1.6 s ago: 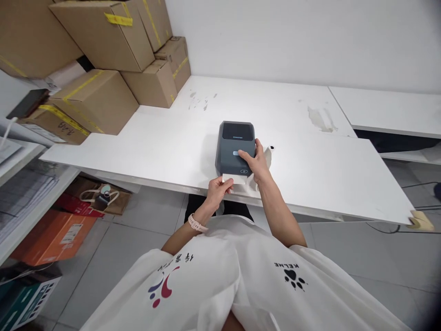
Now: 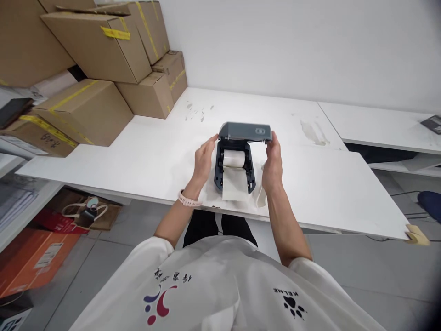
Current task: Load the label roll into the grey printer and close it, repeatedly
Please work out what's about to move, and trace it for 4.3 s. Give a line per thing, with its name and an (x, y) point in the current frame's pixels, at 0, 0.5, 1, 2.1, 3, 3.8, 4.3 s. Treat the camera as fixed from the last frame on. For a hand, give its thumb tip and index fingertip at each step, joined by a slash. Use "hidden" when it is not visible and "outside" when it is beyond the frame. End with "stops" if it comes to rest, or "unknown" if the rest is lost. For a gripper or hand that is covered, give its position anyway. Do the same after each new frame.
grey label printer: (238, 156) (236, 142) stops
large white label roll: (234, 159) (234, 159) (231, 157) (262, 143) stops
small white label roll: (269, 164) (269, 164) (269, 164) (269, 164) (231, 161) stops
left hand: (213, 144)/(218, 138) (221, 164)/(220, 148) (219, 164)/(222, 152) (220, 164)/(222, 149) (220, 164)/(221, 150) (226, 161)/(221, 148) (228, 160)/(222, 148)
right hand: (274, 146)/(271, 130) (261, 99)/(273, 82) (229, 168)/(224, 155) (270, 165)/(268, 152) (229, 164)/(226, 159) (236, 196)/(229, 177) (230, 199)/(228, 178)

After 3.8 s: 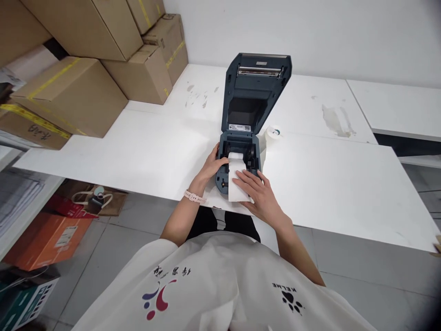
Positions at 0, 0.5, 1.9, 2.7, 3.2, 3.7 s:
grey label printer: (240, 136) (241, 136) (242, 160) (242, 160) (243, 159) (245, 142)
left hand: (229, 158)/(225, 141) (232, 156)/(225, 141) (228, 171)/(220, 158) (235, 201)/(235, 212) (217, 179)/(217, 164) (228, 158)/(218, 141)
right hand: (239, 199)/(232, 178) (232, 203)/(231, 179) (254, 174)/(249, 164) (248, 178)/(242, 172) (255, 187)/(261, 167) (290, 112)/(307, 74)

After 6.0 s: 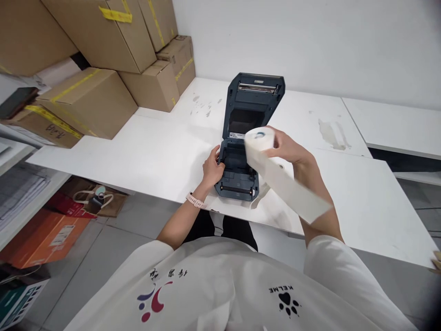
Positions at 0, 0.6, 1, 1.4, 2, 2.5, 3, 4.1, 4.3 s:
grey label printer: (241, 143) (239, 142) (239, 143) (240, 142) (240, 145) (241, 164) (240, 166) stops
large white label roll: (260, 145) (235, 160) stops
left hand: (222, 167)/(219, 146) (221, 166)/(221, 147) (224, 165)/(223, 146) (225, 163)/(222, 146) (226, 190)/(215, 173) (221, 174)/(214, 163) (228, 173)/(222, 162) (229, 201)/(224, 208) (218, 197)/(217, 205)
right hand: (256, 153)/(255, 137) (233, 168)/(231, 154) (225, 195)/(224, 180) (222, 197)/(221, 180) (300, 92)/(279, 82) (255, 178)/(270, 159) (252, 180)/(254, 169) (245, 177)/(257, 162) (241, 174)/(261, 158)

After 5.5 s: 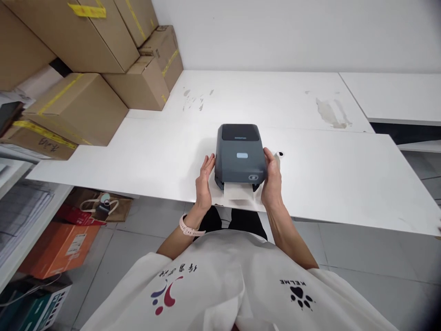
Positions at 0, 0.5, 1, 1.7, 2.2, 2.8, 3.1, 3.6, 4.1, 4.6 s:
grey label printer: (240, 154) (237, 133) stops
large white label roll: (236, 153) (236, 153) (234, 152) (279, 123) (272, 133) stops
small white label roll: (280, 155) (280, 155) (280, 155) (280, 155) (280, 155) (232, 149) (232, 156) stops
left hand: (203, 168)/(216, 155) (220, 158)/(217, 142) (219, 159)/(221, 146) (219, 159)/(221, 145) (220, 159)/(220, 144) (220, 159)/(220, 144) (221, 159)/(218, 145) (228, 157)/(220, 144) (228, 157)/(221, 144) (229, 163)/(220, 152)
right hand: (274, 161)/(266, 147) (262, 87)/(276, 62) (234, 163)/(224, 147) (275, 134)/(279, 110) (284, 151)/(286, 135) (235, 154)/(227, 148) (233, 158)/(228, 154) (227, 193)/(225, 177) (229, 194)/(225, 179) (237, 197)/(230, 184)

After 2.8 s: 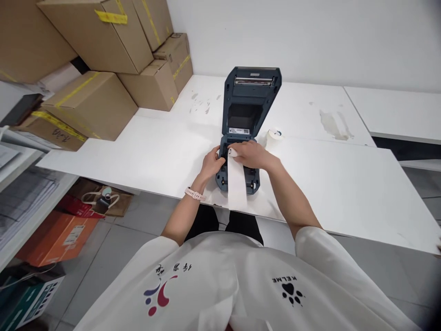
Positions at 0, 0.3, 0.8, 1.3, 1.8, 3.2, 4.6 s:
grey label printer: (240, 137) (240, 137) (239, 138) (239, 138) (239, 138) (241, 159) (242, 146)
small white label roll: (234, 152) (234, 159) stops
left hand: (223, 161)/(223, 147) (224, 161)/(221, 148) (230, 159)/(224, 146) (230, 159)/(224, 147) (230, 165)/(223, 154) (231, 177)/(217, 162) (224, 161)/(218, 153)
right hand: (237, 157)/(230, 150) (235, 161)/(230, 157) (227, 194)/(226, 178) (228, 194)/(226, 180) (236, 198)/(231, 184) (250, 171)/(245, 159) (281, 96)/(266, 80)

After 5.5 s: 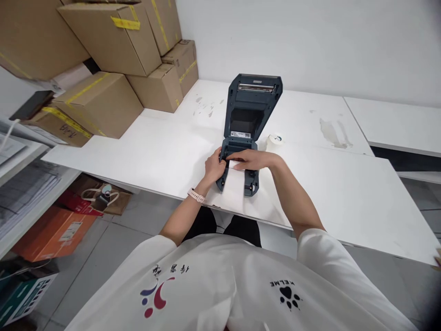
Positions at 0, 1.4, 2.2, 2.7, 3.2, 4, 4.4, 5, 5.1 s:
grey label printer: (241, 141) (241, 141) (240, 141) (241, 141) (240, 142) (240, 162) stops
large white label roll: (275, 144) (267, 134) (239, 158) (239, 158) (239, 158) hidden hidden hidden hidden
small white label roll: (236, 165) hidden (278, 162) stops
left hand: (222, 162)/(224, 147) (222, 163)/(223, 147) (221, 162)/(223, 147) (224, 161)/(224, 146) (231, 170)/(224, 155) (207, 170)/(209, 161) (226, 171)/(214, 159) (225, 191)/(226, 202) (233, 193)/(232, 207)
right hand: (235, 168)/(226, 162) (261, 141)/(259, 128) (231, 185)/(227, 174) (227, 191)/(225, 176) (231, 191)/(226, 181) (261, 168)/(246, 161) (253, 179)/(249, 161) (254, 180)/(247, 168) (253, 179)/(246, 169)

